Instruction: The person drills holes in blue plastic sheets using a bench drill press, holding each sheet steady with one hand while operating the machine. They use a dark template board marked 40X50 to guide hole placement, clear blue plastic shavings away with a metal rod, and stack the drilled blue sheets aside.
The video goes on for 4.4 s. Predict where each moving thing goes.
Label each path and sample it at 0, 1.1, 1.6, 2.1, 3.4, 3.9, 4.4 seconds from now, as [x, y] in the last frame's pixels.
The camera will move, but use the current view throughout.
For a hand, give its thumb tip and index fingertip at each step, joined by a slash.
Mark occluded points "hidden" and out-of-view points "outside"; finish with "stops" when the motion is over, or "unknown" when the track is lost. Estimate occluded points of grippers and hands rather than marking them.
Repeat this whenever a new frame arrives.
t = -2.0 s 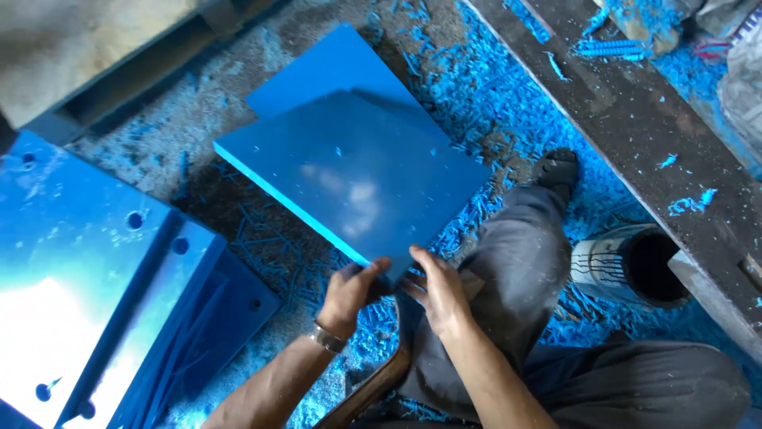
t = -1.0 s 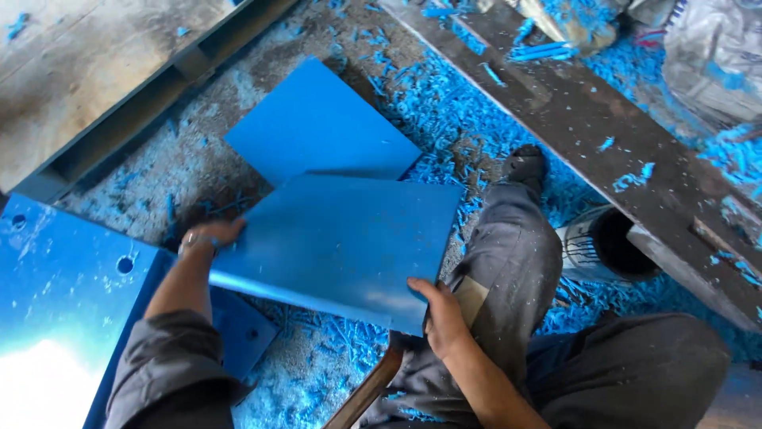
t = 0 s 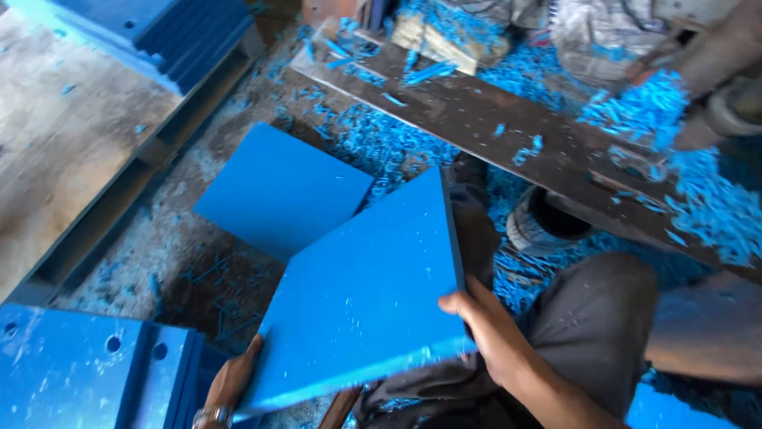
blue plastic sheet: [363, 298] [524, 320] [559, 326] [553, 302] [500, 291] stops
dark template board marked 40X50: [708, 328] [708, 328] [708, 328] [718, 346] hidden outside [673, 382]
left hand: [258, 346]/[262, 349] [391, 290]/[361, 287] [474, 301]/[450, 258] [669, 396]/[663, 370] outside/[732, 399] [690, 406]/[690, 425] [480, 267]/[480, 266]
right hand: [451, 298]/[436, 288] outside outside/[744, 416] outside unknown

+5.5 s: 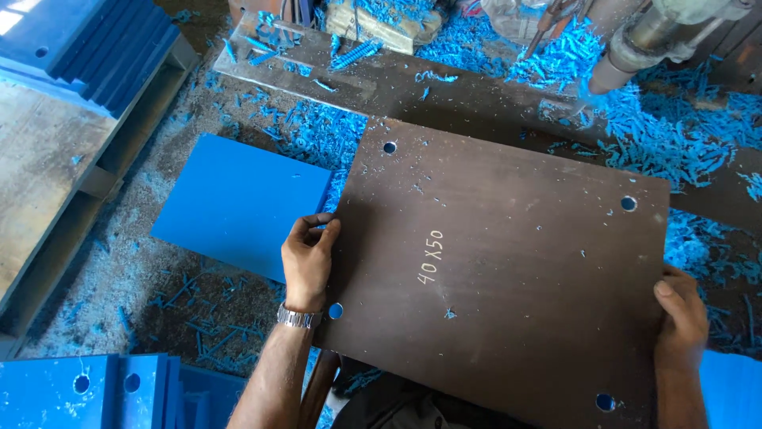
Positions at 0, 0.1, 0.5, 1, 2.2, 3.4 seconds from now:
dark template board marked 40X50: [500, 268] [496, 269] [490, 274] [466, 266] [459, 262] [441, 239]
left hand: [334, 222]/[329, 218] [333, 223]/[328, 219] [335, 224]/[322, 215] [338, 225]/[327, 212] [212, 216]/[213, 216] [360, 262]/[325, 236]
right hand: [658, 289]/[654, 284] [650, 292]/[645, 287] [658, 303]/[644, 291] [655, 310]/[643, 293] [668, 334]/[660, 336] [609, 218]/[599, 229]

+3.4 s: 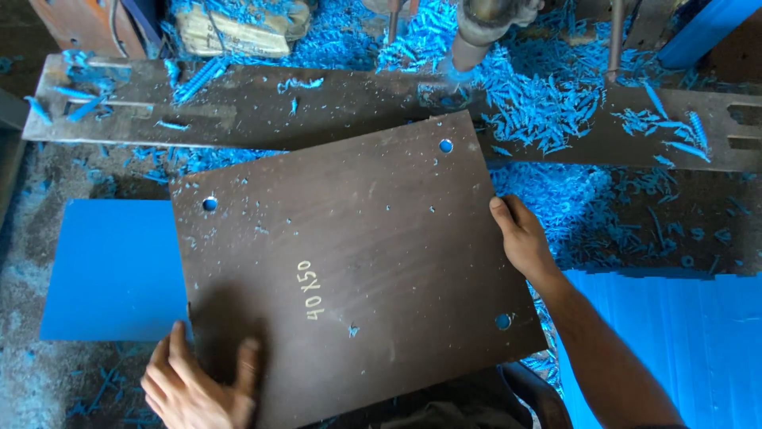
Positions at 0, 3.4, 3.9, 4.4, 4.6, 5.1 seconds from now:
dark template board marked 40X50: [351, 268] [368, 230] stops
drill press feed handle: [616, 42] [655, 32] [619, 38] [592, 54] [590, 54] [584, 59]
left hand: [254, 344]/[209, 327] [417, 140]/[376, 92] stops
right hand: [496, 201]/[494, 210] [695, 86]/[693, 76] [626, 95]/[651, 74] [568, 121]/[574, 121] [564, 121]/[571, 124] [555, 121]/[568, 130]

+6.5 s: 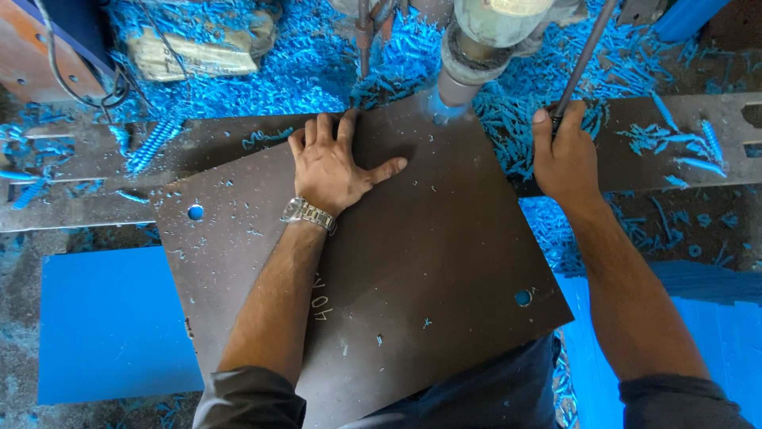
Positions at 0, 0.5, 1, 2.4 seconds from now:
drill press feed handle: [583, 60] [578, 54] [581, 46] [573, 42]
right hand: [539, 118]/[560, 111] [532, 108]/[558, 98] [531, 100]/[572, 85] [528, 75]/[577, 55]

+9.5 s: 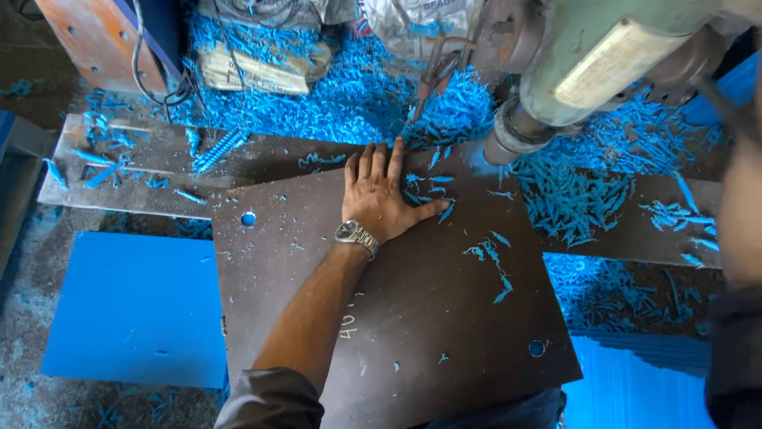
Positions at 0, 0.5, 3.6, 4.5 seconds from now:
dark template board marked 40X50: [387, 292] [383, 278] [338, 275] [378, 258]
drill press feed handle: [726, 107] [654, 116] [690, 93] [674, 96]
left hand: [446, 207]/[393, 136] [445, 201]/[395, 132] outside [238, 428]/[229, 399]
right hand: [726, 53]/[682, 85] [687, 127]/[636, 173] [723, 114]/[664, 150] [711, 107]/[652, 141]

